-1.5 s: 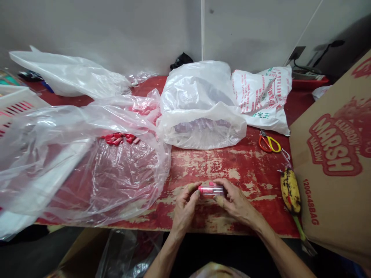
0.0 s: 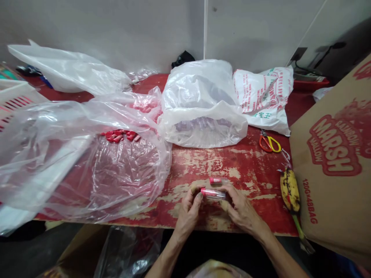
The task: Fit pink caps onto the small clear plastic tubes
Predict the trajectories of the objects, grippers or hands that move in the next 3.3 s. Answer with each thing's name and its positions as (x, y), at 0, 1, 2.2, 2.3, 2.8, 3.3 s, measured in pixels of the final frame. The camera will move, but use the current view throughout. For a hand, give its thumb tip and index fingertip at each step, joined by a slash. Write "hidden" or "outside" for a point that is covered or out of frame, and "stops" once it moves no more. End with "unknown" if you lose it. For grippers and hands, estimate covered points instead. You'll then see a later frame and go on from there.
right hand: (222, 199)/(216, 191) (221, 199)/(217, 191) (221, 203)/(218, 196) (224, 200)/(221, 205) (223, 201)/(220, 199) (222, 199)/(218, 198)

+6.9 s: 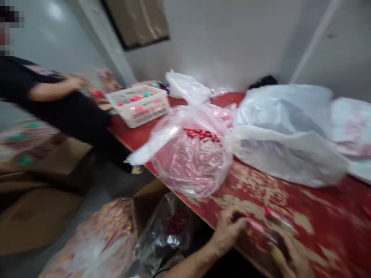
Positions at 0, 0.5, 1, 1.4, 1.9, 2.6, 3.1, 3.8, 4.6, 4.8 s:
clear plastic tube with pink cap: (262, 230) (271, 235) (273, 237) (272, 235) (271, 234) (271, 235) (269, 233) (271, 233) (269, 230) (270, 230)
left hand: (251, 224)/(250, 221) (258, 224)/(256, 222) (263, 232)/(262, 224) (260, 227)/(260, 226) (259, 226)/(259, 225) (258, 222)/(257, 220) (260, 226)/(258, 219) (259, 223)/(257, 221) (258, 223)/(257, 220) (260, 226)/(258, 212)

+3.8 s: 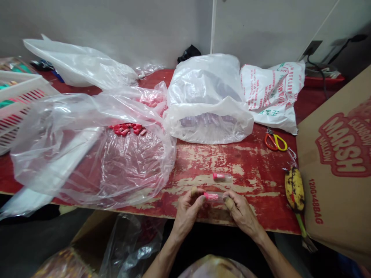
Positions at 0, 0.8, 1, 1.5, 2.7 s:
left hand: (204, 195)/(204, 193) (204, 196)/(205, 192) (205, 198)/(204, 185) (201, 193)/(202, 189) (203, 194)/(204, 189)

